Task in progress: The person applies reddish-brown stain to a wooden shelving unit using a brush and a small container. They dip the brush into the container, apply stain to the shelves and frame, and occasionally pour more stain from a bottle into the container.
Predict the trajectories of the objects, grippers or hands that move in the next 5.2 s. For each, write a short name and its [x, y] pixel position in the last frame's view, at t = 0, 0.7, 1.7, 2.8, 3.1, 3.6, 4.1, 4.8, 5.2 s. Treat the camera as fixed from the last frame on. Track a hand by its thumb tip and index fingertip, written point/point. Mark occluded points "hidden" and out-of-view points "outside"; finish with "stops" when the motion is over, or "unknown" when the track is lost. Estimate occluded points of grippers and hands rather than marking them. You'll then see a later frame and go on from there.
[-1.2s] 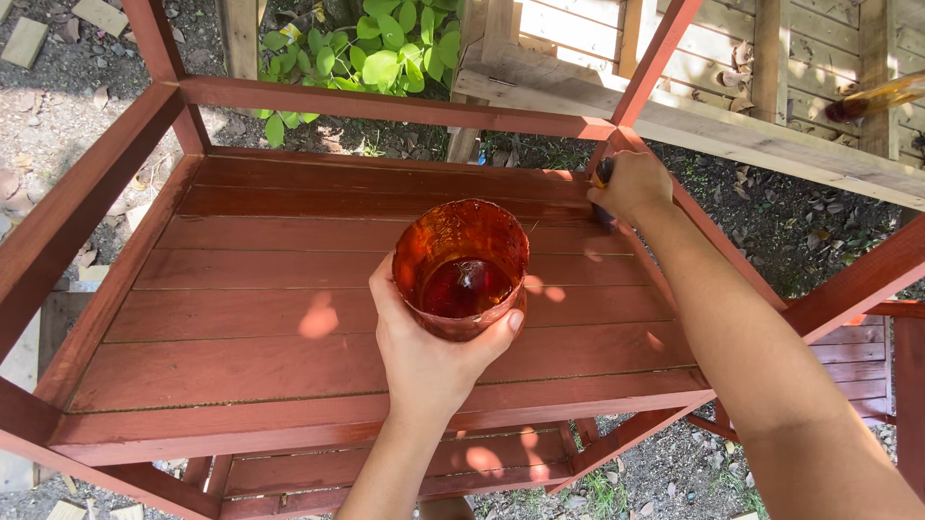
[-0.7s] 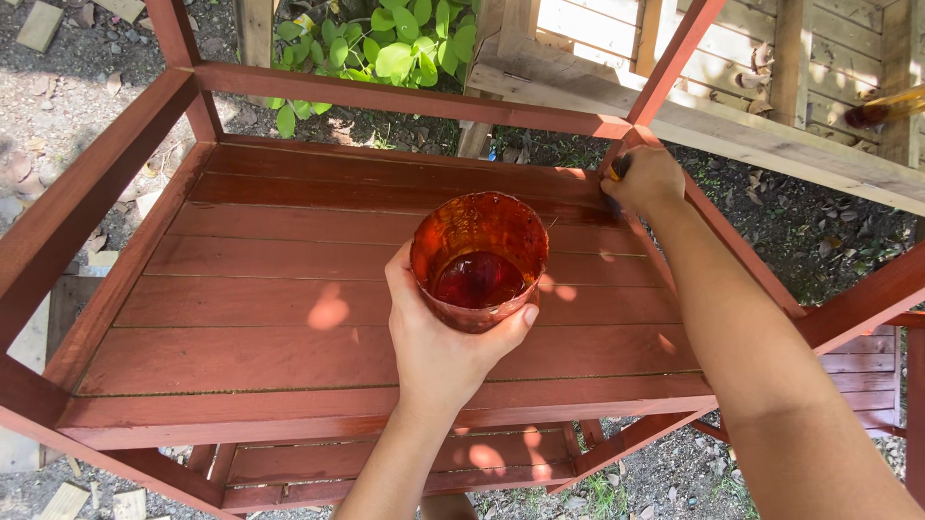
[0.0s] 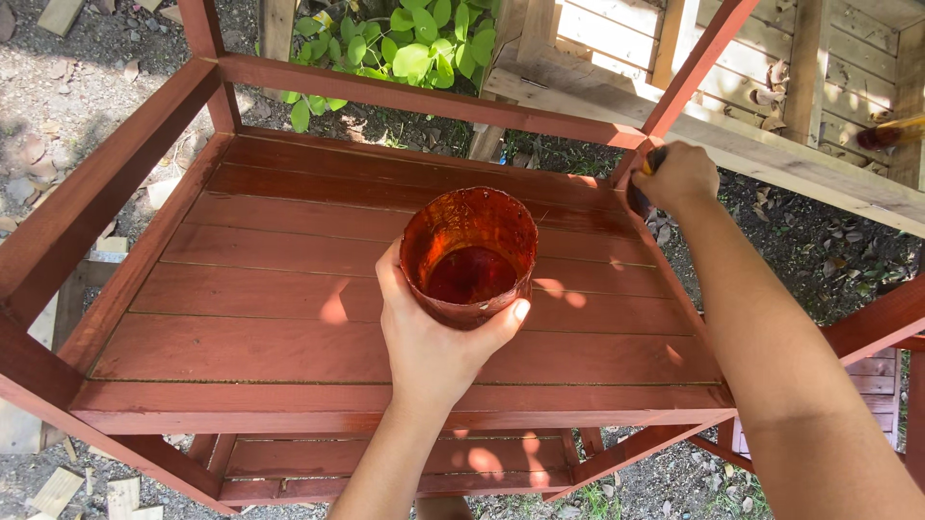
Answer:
red-stained plastic container: [468, 257] [434, 250] [386, 254] [233, 279] [204, 292] [222, 288] [186, 326] [184, 350] [161, 361]
paintbrush with yellow and black handle: [646, 173] [578, 171] [515, 160] [489, 175] [359, 164] [579, 202] [382, 169] [424, 187] [317, 178]
left hand: [520, 302]/[419, 231] [493, 291]/[389, 231] [447, 289]/[332, 235] [305, 304]/[172, 268] [279, 320]/[145, 287] [291, 315]/[164, 279] [253, 349]/[120, 308] [253, 374]/[122, 338] [235, 386]/[91, 349]
right hand: [632, 178]/[659, 169] [571, 166]/[574, 167] [514, 148]/[514, 149] [487, 166]/[488, 165] [355, 155]/[358, 152] [576, 196]/[578, 194] [379, 162]/[381, 160] [419, 173]/[427, 177] [310, 172]/[319, 173]

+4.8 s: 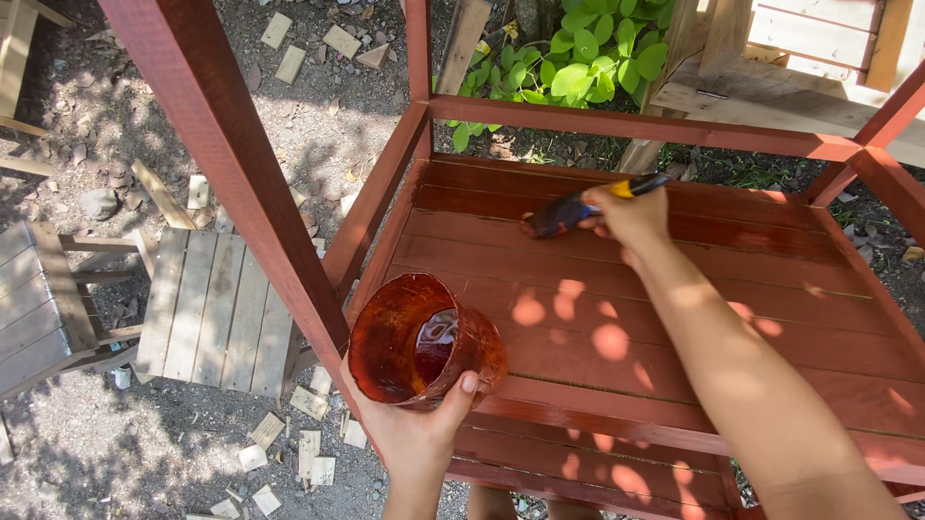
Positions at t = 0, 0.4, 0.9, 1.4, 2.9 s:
red-stained plastic container: [421, 342] [406, 349] [404, 349] [404, 352] [432, 338]
paintbrush with yellow and black handle: [593, 204] [495, 196] [451, 190] [453, 201] [504, 197]
left hand: [471, 369]/[379, 328] [459, 377]/[359, 334] [456, 378]/[367, 333] [454, 379]/[365, 336] [485, 370]/[388, 325]
right hand: [589, 190]/[596, 193] [490, 191]/[497, 192] [444, 186]/[455, 187] [448, 190]/[452, 197] [501, 187]/[511, 190]

